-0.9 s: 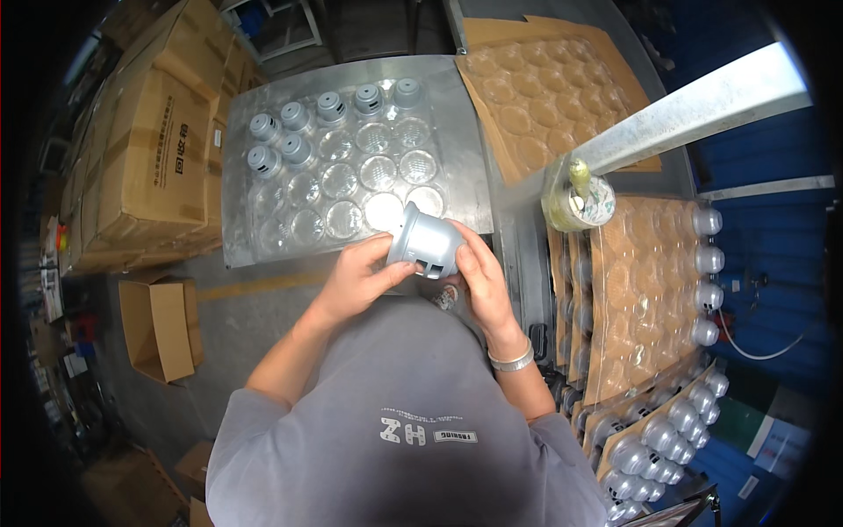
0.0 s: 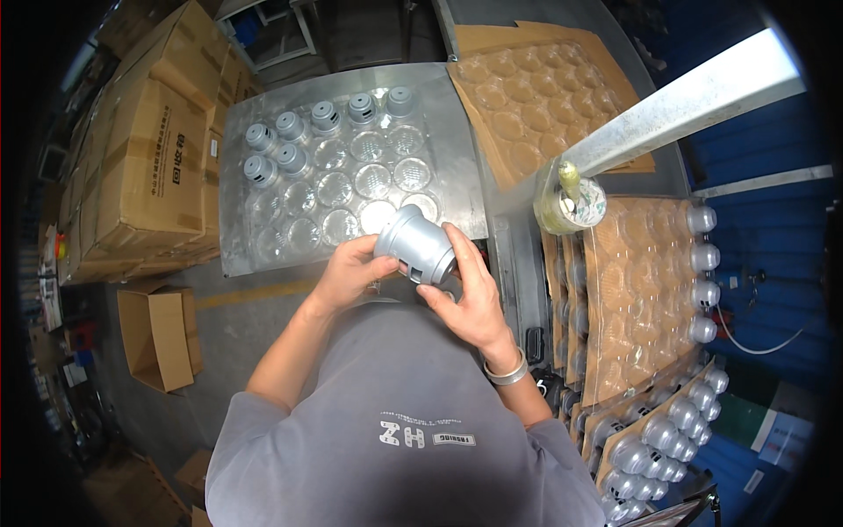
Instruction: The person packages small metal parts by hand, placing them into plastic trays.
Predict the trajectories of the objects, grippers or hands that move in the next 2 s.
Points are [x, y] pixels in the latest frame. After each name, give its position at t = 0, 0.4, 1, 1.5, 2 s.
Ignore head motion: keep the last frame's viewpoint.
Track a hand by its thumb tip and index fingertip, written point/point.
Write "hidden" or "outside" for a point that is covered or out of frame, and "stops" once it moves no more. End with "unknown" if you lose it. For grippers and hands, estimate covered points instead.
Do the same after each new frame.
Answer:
silver cup-shaped metal part: [416, 245] [481, 260] [716, 351] [683, 341] [746, 345]
left hand: [394, 263]/[404, 255] [389, 261]/[419, 233] [445, 233]/[454, 230] [432, 222]/[436, 221] [362, 213]/[363, 218]
right hand: [426, 289]/[453, 226] [468, 317]/[516, 244] [718, 344]/[724, 367] [691, 336]/[692, 344] [751, 346]/[758, 359]

